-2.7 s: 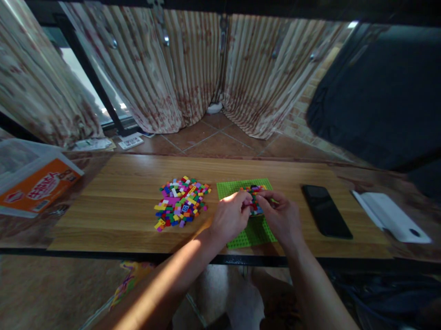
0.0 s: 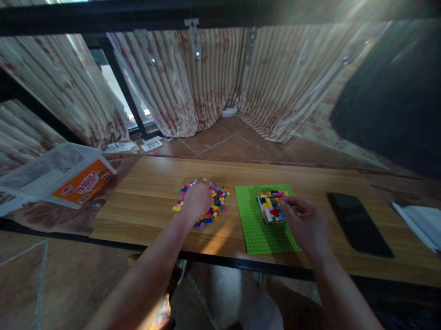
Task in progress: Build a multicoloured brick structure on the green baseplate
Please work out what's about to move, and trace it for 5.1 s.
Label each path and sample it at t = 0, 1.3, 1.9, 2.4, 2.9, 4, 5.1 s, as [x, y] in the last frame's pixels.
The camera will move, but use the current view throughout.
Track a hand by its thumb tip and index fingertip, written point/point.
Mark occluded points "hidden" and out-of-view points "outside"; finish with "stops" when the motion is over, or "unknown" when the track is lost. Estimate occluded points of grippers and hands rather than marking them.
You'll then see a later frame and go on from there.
small dark red brick: hidden [263, 202] [271, 214] [273, 214] [272, 213] [268, 210] [271, 214]
left hand: [209, 189]/[215, 191] [263, 206]/[264, 205] [269, 215]/[273, 217] [274, 217]/[274, 216] [276, 217]/[270, 212] [270, 210]/[268, 214] [271, 218]/[267, 216]
right hand: [282, 201]/[279, 203] [269, 204]/[262, 201] [292, 197]/[290, 194] [290, 197]/[287, 195] [290, 197]/[290, 194] [285, 202]/[279, 200] [277, 219]/[268, 213]

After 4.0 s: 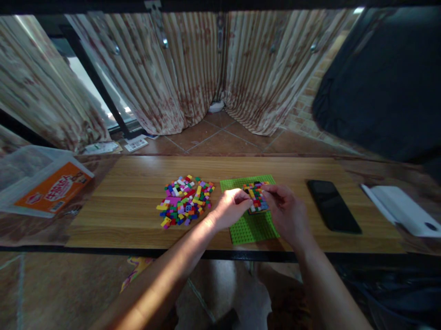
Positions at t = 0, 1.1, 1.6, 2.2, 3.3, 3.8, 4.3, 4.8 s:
left hand: [252, 202]/[251, 206] [253, 209]/[251, 207] [254, 208]/[252, 207] [254, 208]/[251, 206] [255, 207]/[251, 206] [248, 202]/[246, 204] [216, 192]/[214, 186] [206, 194]/[210, 193]
right hand: [265, 193]/[260, 191] [258, 209]/[250, 205] [260, 208]/[252, 202] [264, 197]/[265, 193] [259, 199]/[262, 193] [263, 197]/[264, 193] [271, 189]/[268, 192] [266, 189]/[264, 192]

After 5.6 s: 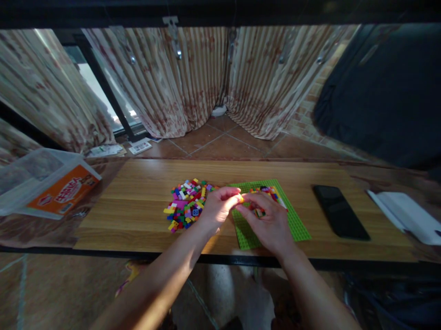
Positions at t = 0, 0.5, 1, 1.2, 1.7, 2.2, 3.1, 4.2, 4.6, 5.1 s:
green baseplate with brick structure: [248, 229] [248, 229] [248, 229] [248, 229] [248, 229] [248, 229] [248, 229] [257, 222] [251, 217] [257, 217]
small yellow brick: [240, 198] [248, 197] [249, 196] [253, 195] [250, 190] hidden hidden hidden hidden hidden
left hand: [242, 198]/[241, 193] [250, 201]/[250, 195] [251, 195]/[251, 196] [255, 197]/[254, 196] [249, 192]/[252, 193] [256, 191]/[260, 191] [256, 199]/[260, 194] [230, 199]/[236, 190] [204, 192]/[210, 186] [228, 201]/[232, 200]
right hand: [240, 206]/[240, 202] [251, 201]/[246, 195] [254, 201]/[247, 195] [256, 200]/[249, 194] [282, 191]/[277, 190] [280, 190]/[275, 190] [278, 191]/[273, 191] [269, 217]/[257, 191] [261, 217]/[245, 192] [261, 196]/[261, 181]

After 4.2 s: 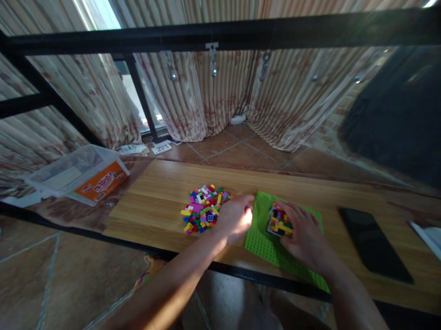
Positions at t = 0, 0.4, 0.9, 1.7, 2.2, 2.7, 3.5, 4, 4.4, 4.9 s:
green baseplate with brick structure: [276, 237] [268, 232] [275, 233] [270, 237] stops
small purple brick: hidden hidden [247, 208] [263, 217] [264, 216] [263, 215] [264, 216] [264, 216] [263, 215] hidden
left hand: [246, 209]/[253, 200] [220, 199]/[226, 193] [244, 211]/[248, 211] [263, 221]/[263, 221] [266, 220]/[262, 223] [266, 219]/[262, 227] [268, 219]/[262, 227] [266, 220]/[260, 227] [260, 220]/[257, 224] [209, 218]/[214, 218]
right hand: [287, 234]/[275, 205] [278, 233]/[263, 204] [280, 211]/[281, 195] [269, 213]/[268, 201] [267, 214]/[265, 207] [267, 215]/[264, 208] [267, 214]/[266, 216] [266, 214]/[265, 216] [268, 215]/[267, 216] [271, 208]/[270, 211]

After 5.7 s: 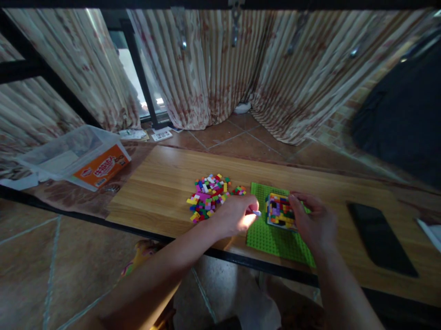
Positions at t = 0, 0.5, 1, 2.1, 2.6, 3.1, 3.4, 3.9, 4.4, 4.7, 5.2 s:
small light blue brick: [258, 214] [276, 219] [280, 219] [275, 213] stops
left hand: [256, 216]/[255, 216] [274, 221]/[276, 222] [275, 222]/[277, 222] [268, 210]/[270, 212] [277, 219]/[269, 223] [275, 217]/[270, 224] [276, 214]/[268, 223] [275, 213]/[267, 222] [245, 183]/[242, 195] [225, 170]/[224, 181] [223, 180]/[225, 187]
right hand: [291, 196]/[287, 199] [291, 197]/[287, 198] [289, 197]/[285, 201] [275, 218]/[277, 216] [275, 220]/[277, 216] [280, 217]/[279, 218] [279, 216]/[279, 220] [278, 217]/[277, 220] [253, 211]/[249, 212] [227, 217]/[222, 210] [229, 213]/[221, 208]

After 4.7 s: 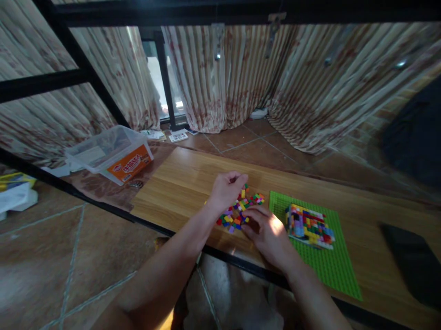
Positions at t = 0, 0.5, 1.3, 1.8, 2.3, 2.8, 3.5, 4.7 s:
small orange brick: hidden hidden [261, 197] [283, 202] [288, 204] [295, 207] [293, 208] [309, 216]
small red brick: hidden hidden [264, 209] [289, 206] [352, 222] [331, 223] [332, 224] [320, 221]
left hand: [247, 175]/[245, 187] [244, 185]/[244, 192] [266, 207]/[265, 209] [287, 211]/[288, 210] [290, 208]/[290, 210] [302, 213]/[297, 214] [297, 212]/[294, 214] [311, 224]/[312, 218]
right hand: [246, 223]/[240, 215] [248, 220]/[239, 213] [260, 210]/[262, 203] [289, 210]/[285, 205] [352, 228]/[344, 223] [335, 224]/[325, 220] [337, 227]/[324, 222] [323, 226]/[318, 217]

